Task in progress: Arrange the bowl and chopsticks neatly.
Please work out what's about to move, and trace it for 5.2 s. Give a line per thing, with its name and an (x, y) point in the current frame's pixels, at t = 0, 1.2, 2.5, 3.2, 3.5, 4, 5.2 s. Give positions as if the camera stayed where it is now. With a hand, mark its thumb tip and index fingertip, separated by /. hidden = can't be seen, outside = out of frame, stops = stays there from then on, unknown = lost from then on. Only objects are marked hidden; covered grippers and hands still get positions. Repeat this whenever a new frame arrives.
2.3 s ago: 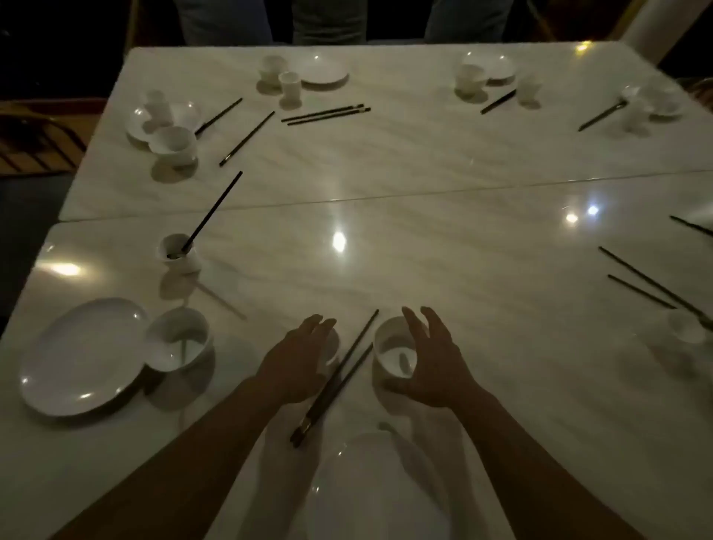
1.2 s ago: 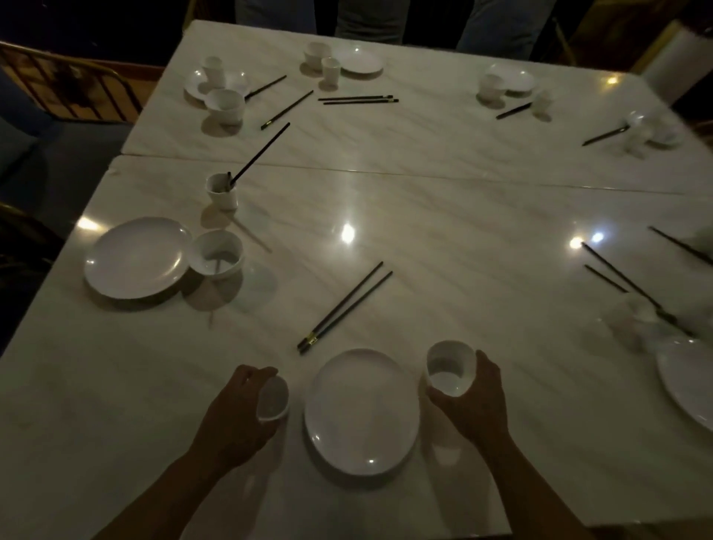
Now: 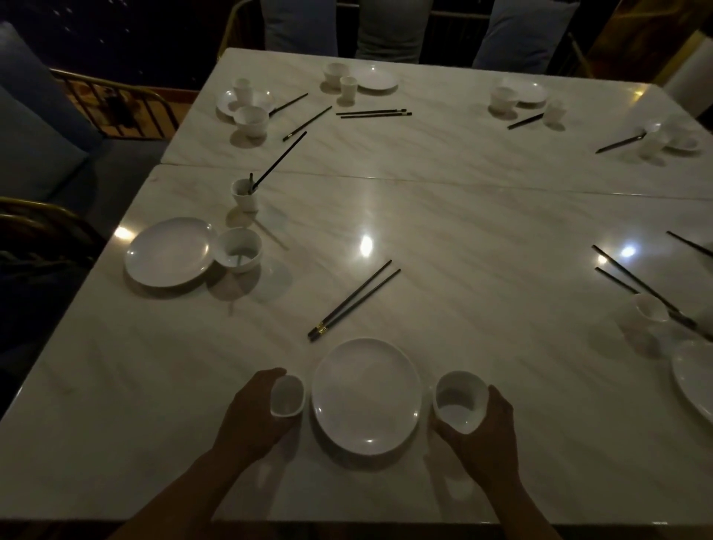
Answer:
black chopstick: (350, 298) (350, 298) (311, 329) (327, 378) (357, 393) (364, 392) (364, 391)
black chopstick: (356, 305) (356, 302) (375, 383) (373, 389) stops
left hand: (303, 420)/(284, 374) (320, 295)/(317, 287) (314, 323)/(307, 317) (330, 369)/(323, 362) (360, 382)/(354, 376) (371, 384)/(361, 375) (379, 388)/(361, 371)
right hand: (432, 429)/(487, 390) (360, 296)/(365, 303) (371, 378)/(376, 369) (380, 370)/(385, 364) (413, 362)/(414, 352) (440, 375)/(438, 363) (445, 376)/(442, 364)

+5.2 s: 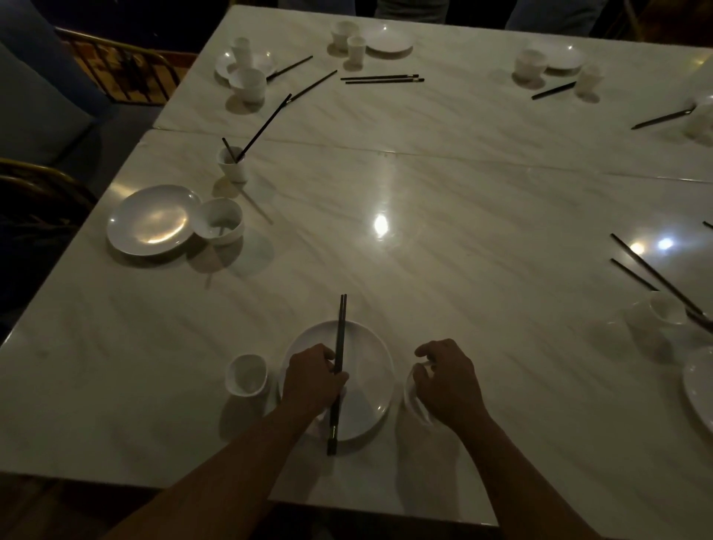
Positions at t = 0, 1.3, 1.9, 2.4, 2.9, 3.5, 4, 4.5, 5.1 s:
black chopstick: (335, 374) (343, 328) stops
small white cup: (661, 314) (661, 314) (661, 314) (665, 309) (668, 358) (703, 416) (690, 406) (697, 407) (696, 411)
left hand: (348, 373)/(333, 354) (455, 322)/(451, 307) (671, 353)/(647, 316) (681, 328)/(666, 285) (691, 379)/(665, 333) outside/(692, 395) outside/(685, 381) outside/(691, 384) outside/(682, 365)
right hand: (418, 366)/(416, 353) (540, 383)/(541, 367) outside outside outside outside outside outside outside

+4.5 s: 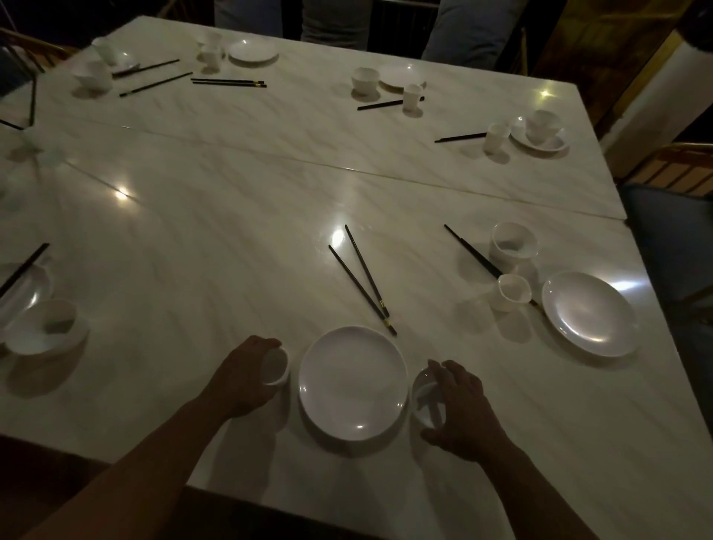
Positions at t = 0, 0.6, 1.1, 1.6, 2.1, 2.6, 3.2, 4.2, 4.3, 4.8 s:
black chopstick: (362, 289) (362, 289) (362, 289) (366, 287) (360, 258) (352, 337) (346, 375) (345, 366) stops
black chopstick: (367, 271) (367, 271) (365, 268) (408, 270) (435, 284) (423, 303) (391, 359) (357, 376) (355, 373) (352, 372)
left hand: (282, 390)/(278, 345) (294, 359)/(282, 329) (316, 298)/(313, 293) (366, 278)/(355, 283) (364, 255)/(358, 264) (359, 327)/(353, 322) (353, 363)/(347, 357) (315, 325)/(316, 312) stops
right hand: (415, 435)/(434, 358) (404, 357)/(416, 339) (366, 278)/(372, 276) (409, 274)/(411, 268) (435, 293)/(438, 286) (424, 314)/(427, 304) (384, 366)/(393, 359) (351, 382)/(360, 373) (350, 378)/(359, 371) (341, 378)/(354, 372)

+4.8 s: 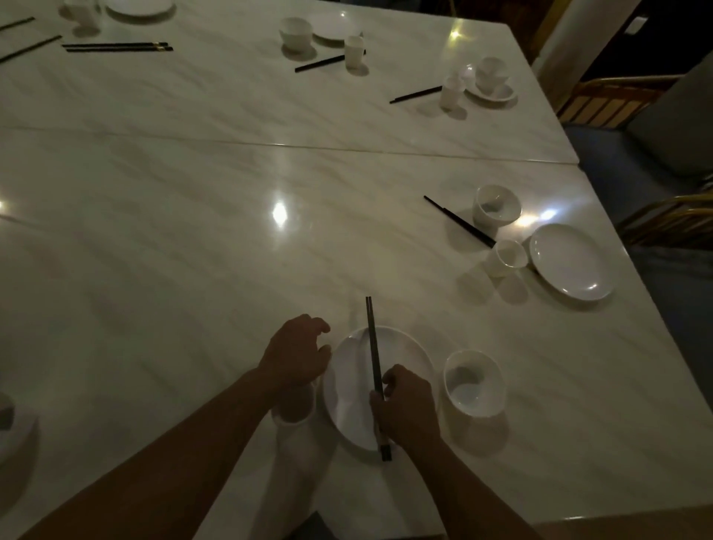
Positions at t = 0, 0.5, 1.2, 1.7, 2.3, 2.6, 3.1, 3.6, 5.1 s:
black chopstick: (380, 379) (383, 379) (384, 379) (390, 367) stops
left hand: (330, 346)/(327, 327) (335, 344)/(332, 324) (340, 342)/(336, 321) (350, 336)/(345, 317) (439, 316)/(426, 302) (526, 333)/(502, 321) (584, 359)/(562, 341) (628, 371)/(599, 358) (528, 260)/(499, 259)
right hand: (371, 389)/(382, 379) (377, 387)/(386, 379) (377, 387)/(385, 382) (387, 373)/(395, 365) (536, 350)/(537, 346) (610, 367)/(604, 358) (657, 359)/(648, 342) (662, 308)/(646, 296) (523, 219)/(483, 205)

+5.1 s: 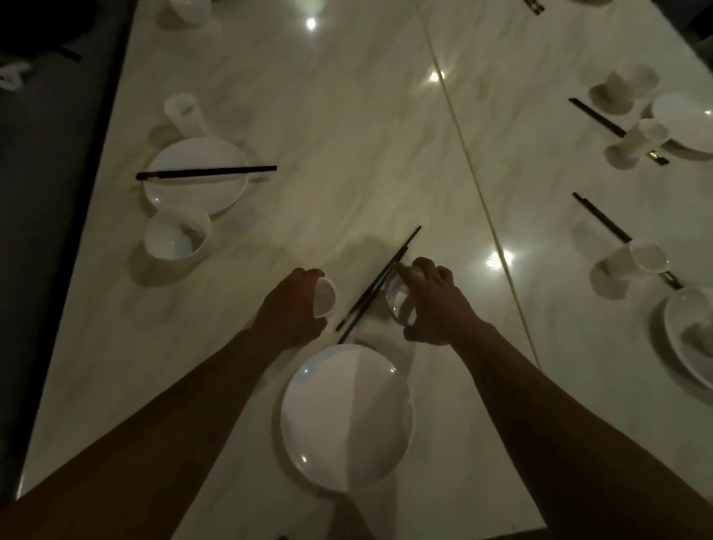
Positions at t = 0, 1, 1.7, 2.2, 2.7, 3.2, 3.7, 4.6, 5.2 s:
small white cup: (321, 297) (239, 443) (243, 446) (247, 449) (241, 457) stops
white bowl: (405, 296) (454, 421) (458, 419) (452, 418) (459, 425) stops
black chopstick: (379, 278) (379, 278) (379, 278) (379, 278) (379, 278) (379, 278) (381, 278) (300, 266) (258, 377)
black chopstick: (373, 295) (373, 295) (373, 295) (373, 295) (373, 295) (373, 295) (389, 291) (415, 229) (354, 407)
left hand: (327, 321)/(321, 277) (248, 473)/(239, 408) (253, 475)/(245, 410) (252, 480)/(250, 414) (279, 462)/(254, 390) (296, 342)/(289, 321) (364, 295)/(357, 285) (306, 298)/(299, 283) (259, 404)/(258, 397)
right hand: (404, 338)/(398, 262) (440, 473)/(448, 377) (441, 467)/(454, 373) (436, 471)/(449, 374) (425, 408)/(454, 353) (392, 305)/(381, 293) (396, 289)/(387, 280) (406, 246)/(410, 246) (351, 414)/(355, 399)

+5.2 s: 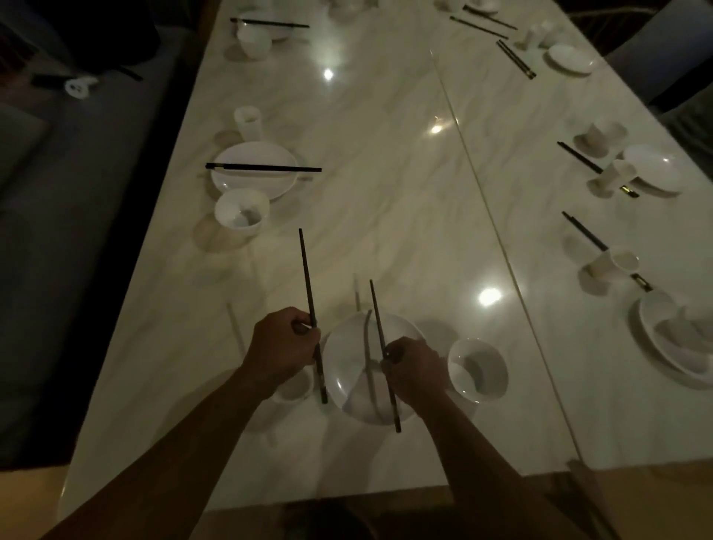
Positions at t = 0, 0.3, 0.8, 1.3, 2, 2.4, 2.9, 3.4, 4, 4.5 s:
black chopstick: (312, 316) (314, 339) (332, 360) (359, 376) (376, 360) (377, 360) (374, 358) (373, 359) (371, 313) (371, 313)
left hand: (317, 332)/(316, 326) (318, 357)/(314, 348) (336, 378)/(333, 370) (366, 388)/(364, 381) (387, 367)/(379, 364) (405, 369)/(380, 354) (397, 367)/(379, 353) (396, 363)/(374, 347) (475, 302)/(470, 287) (586, 282)/(576, 261)
right hand: (384, 358)/(386, 349) (372, 366)/(384, 357) (380, 368)/(386, 360) (403, 353)/(406, 349) (467, 363)/(474, 337) (463, 392)/(473, 336) (466, 388)/(470, 343) (482, 358)/(483, 335) (576, 382)/(574, 369) (688, 338)/(688, 328)

